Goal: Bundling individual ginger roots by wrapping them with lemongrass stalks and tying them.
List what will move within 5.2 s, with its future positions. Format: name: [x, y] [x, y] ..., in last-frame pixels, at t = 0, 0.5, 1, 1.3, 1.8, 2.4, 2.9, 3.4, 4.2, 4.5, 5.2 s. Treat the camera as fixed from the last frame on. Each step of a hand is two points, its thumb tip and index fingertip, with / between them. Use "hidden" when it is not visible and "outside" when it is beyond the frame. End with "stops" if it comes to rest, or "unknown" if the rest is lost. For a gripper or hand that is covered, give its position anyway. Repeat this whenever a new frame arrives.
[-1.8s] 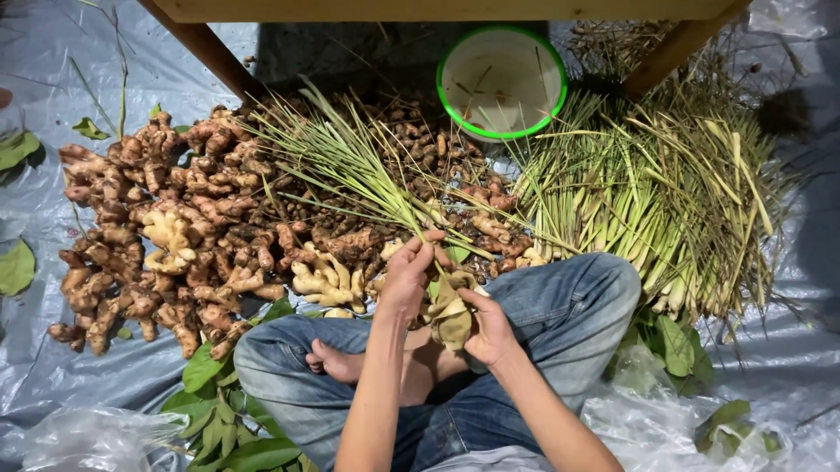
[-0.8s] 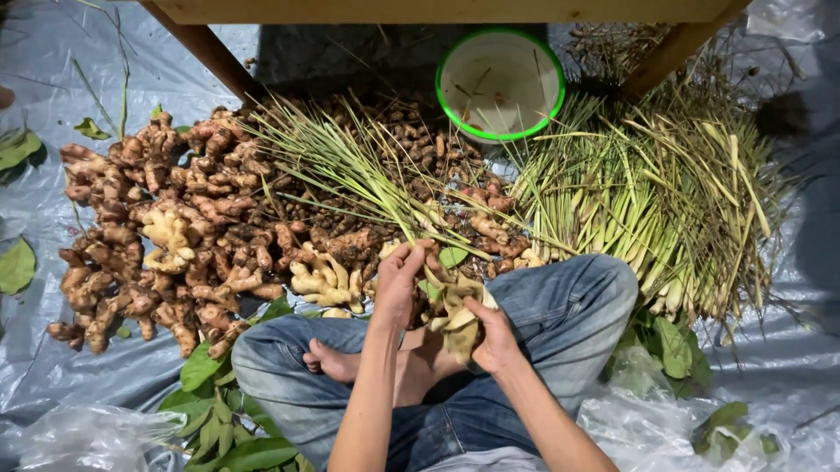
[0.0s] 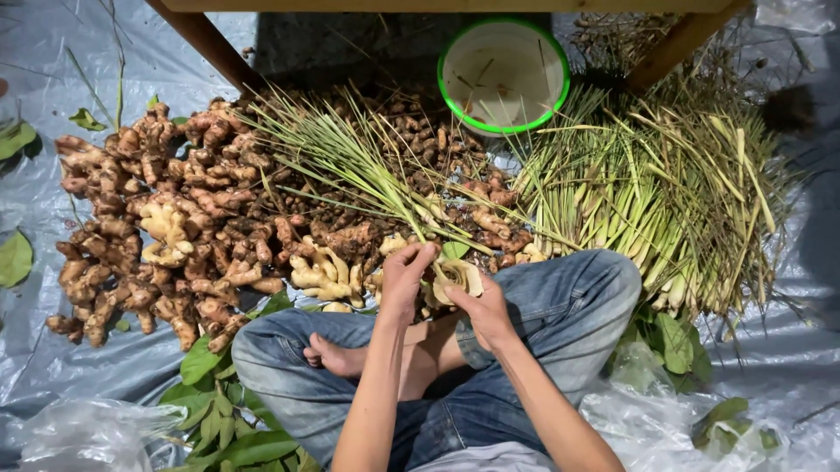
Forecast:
long lemongrass stalk: [415, 226] [414, 223] [406, 200] [409, 203] [418, 199] [422, 196] [422, 196] [421, 196] [415, 200] stops
left hand: [432, 243]/[435, 245] [439, 251]/[439, 244] [442, 251]/[442, 249] [443, 254]/[443, 252] [449, 259]/[449, 251] [452, 263]/[452, 253] [448, 264]/[449, 249] stops
right hand: [440, 286]/[448, 267] [448, 282]/[453, 270] [450, 277]/[452, 272] [450, 277]/[454, 270] [455, 271]/[457, 268] [455, 278]/[456, 277] [453, 274]/[456, 275] stops

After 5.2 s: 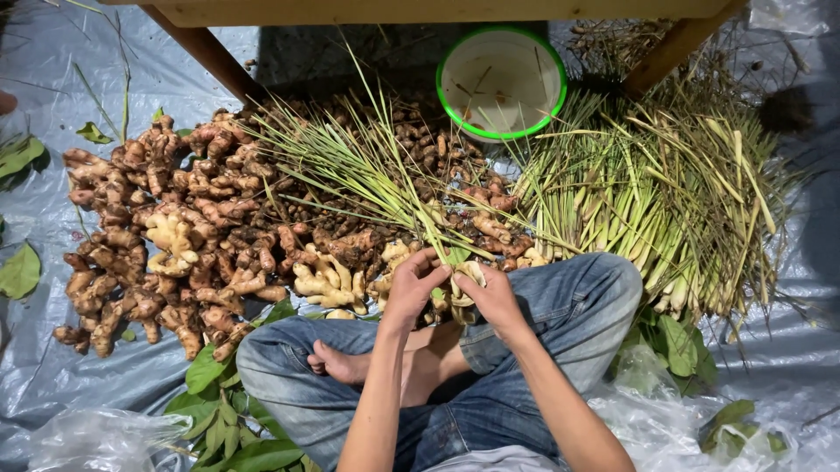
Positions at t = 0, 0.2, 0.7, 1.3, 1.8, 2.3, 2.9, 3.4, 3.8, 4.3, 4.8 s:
stained beige cloth: [465, 288] [473, 276] [458, 288] [455, 287] [442, 308] [444, 292] [434, 221] [444, 218] [499, 147] [581, 105] [605, 149]
long lemongrass stalk: [416, 207] [418, 207] [414, 213] [404, 195] [384, 189] [428, 212] [419, 214] [450, 243] [459, 234] [377, 194] [382, 171]
left hand: [451, 271]/[447, 251] [451, 270]/[447, 251] [444, 260]/[444, 251] [443, 260]/[450, 253] [403, 218]/[418, 220] [432, 231]/[455, 226] [422, 244]/[439, 241] [449, 270]/[458, 285] [434, 290]/[439, 303] [377, 210]/[390, 227] [378, 162]/[391, 174]
right hand: [450, 277]/[454, 281] [468, 263]/[468, 262] [447, 285]/[453, 267] [448, 275]/[445, 266] [448, 302]/[440, 303] [442, 275]/[438, 281] [439, 246]/[430, 251] [464, 196]/[455, 189] [527, 120]/[521, 115] [621, 83]/[617, 72] [632, 133]/[621, 131]

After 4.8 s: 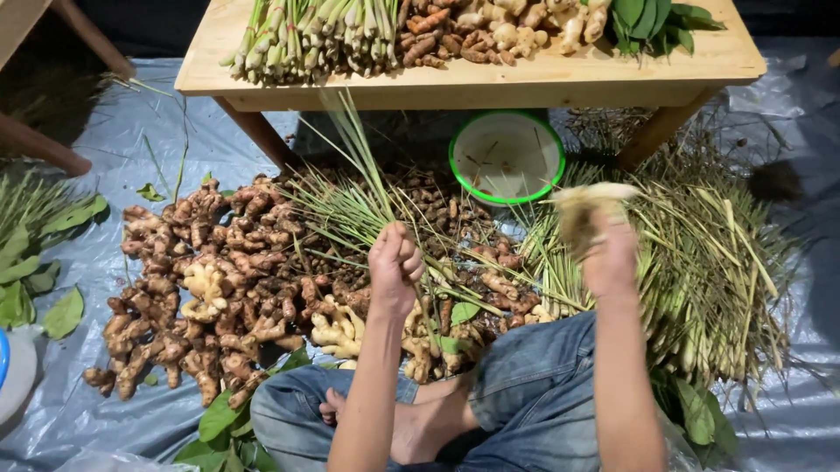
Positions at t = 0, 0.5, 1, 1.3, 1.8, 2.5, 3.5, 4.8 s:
stained beige cloth: [585, 212] [449, 281] [449, 237] [440, 185] [407, 80] [418, 87] [460, 213] [504, 234]
long lemongrass stalk: [394, 229] [411, 169] [424, 102] [411, 39] outside [380, 2] [380, 2] hidden
left hand: [390, 222]/[402, 232] [400, 153]/[415, 164] [422, 85]/[425, 61] [424, 60]/[414, 12] [384, 4]/outside [369, 96]/[371, 80] [473, 233]/[459, 208] [511, 305]/[514, 274]
right hand: [607, 199]/[598, 197] [437, 278]/[450, 292] [439, 233]/[436, 239] [428, 163]/[433, 182] [382, 22]/[398, 51] [420, 32]/[418, 54] [474, 191]/[454, 193] [487, 236]/[475, 235]

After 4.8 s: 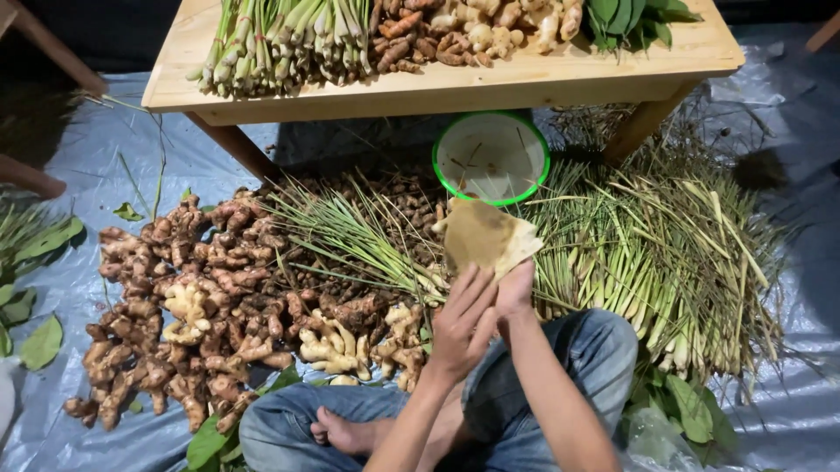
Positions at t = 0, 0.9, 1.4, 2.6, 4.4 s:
stained beige cloth: [488, 239] [422, 301] [451, 280] [409, 274] [399, 302]
left hand: [497, 310]/[499, 279] [391, 297]/[420, 291] [388, 288]/[429, 273] [382, 266]/[399, 253] [357, 343]/[356, 308]
right hand: [473, 241]/[461, 240] [459, 260]/[446, 271] [454, 269]/[474, 253] [439, 305]/[441, 267] [368, 376]/[370, 376]

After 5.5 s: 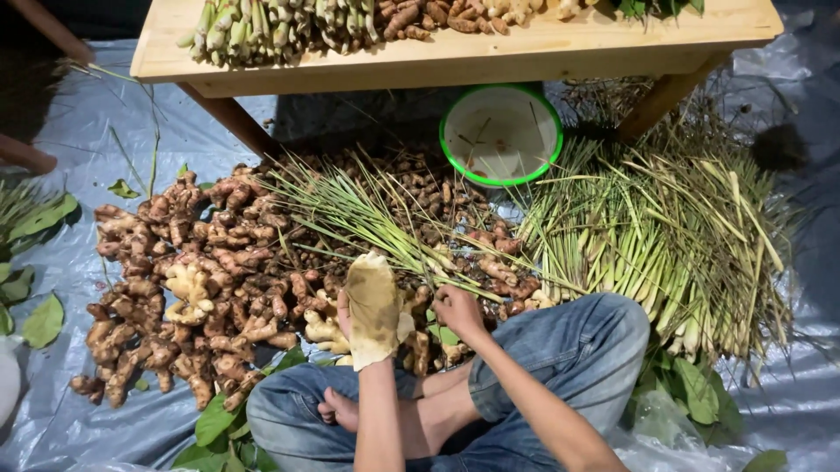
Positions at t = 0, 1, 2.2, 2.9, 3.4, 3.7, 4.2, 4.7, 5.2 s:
stained beige cloth: [374, 308] [389, 306] [381, 304] [364, 310] [370, 307] [383, 313] [395, 311] [413, 306] [413, 299]
dry lemongrass leaf: [505, 260] [505, 260] [450, 195] [534, 122] [533, 175] stops
thin lemongrass strip: hidden hidden hidden hidden hidden hidden [461, 276] [442, 260] [443, 301]
left hand: [352, 296]/[360, 272] [361, 289]/[374, 272] [358, 293]/[361, 279] [345, 296]/[359, 279] [348, 291]/[370, 275] [357, 292]/[383, 276] [370, 291]/[392, 281] [390, 278]/[410, 270] [380, 279]/[406, 266]
right hand: [436, 303]/[439, 298] [411, 237]/[431, 208] [477, 203]/[474, 201] [524, 209]/[507, 210] [452, 248]/[443, 238] [473, 274]/[468, 262] [449, 266]/[451, 266] [440, 266]/[434, 260] [450, 312]/[445, 320]

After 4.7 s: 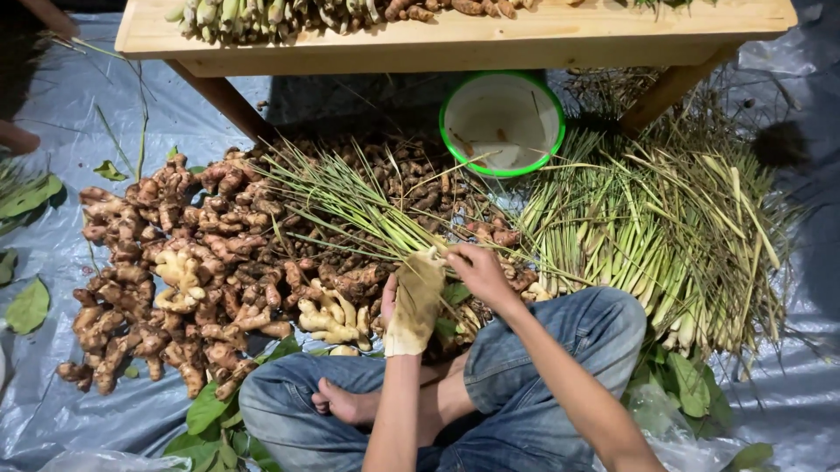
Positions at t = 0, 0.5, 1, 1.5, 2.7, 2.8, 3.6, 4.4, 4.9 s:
stained beige cloth: [416, 302] [416, 294] [432, 306] [436, 302] [365, 271] [361, 270] [367, 273] [434, 290] [458, 303]
thin lemongrass strip: [448, 256] [448, 297] [439, 281] [441, 299] [429, 308] [433, 309] [549, 285] [466, 267] [457, 248]
left hand: [393, 273]/[414, 265] [383, 274]/[410, 261] [412, 277]/[434, 273] [415, 263]/[433, 273] [327, 244]/[347, 265] [319, 244]/[340, 263] [332, 248]/[352, 248] [422, 257]/[428, 261] [456, 273]/[456, 268]
right hand: [445, 262]/[439, 255] [455, 308]/[449, 316] [444, 294]/[446, 308] [440, 305]/[456, 322] [479, 336]/[496, 350] [484, 333]/[501, 347] [548, 269]/[549, 284] [472, 279]/[471, 292] [453, 248]/[440, 262]

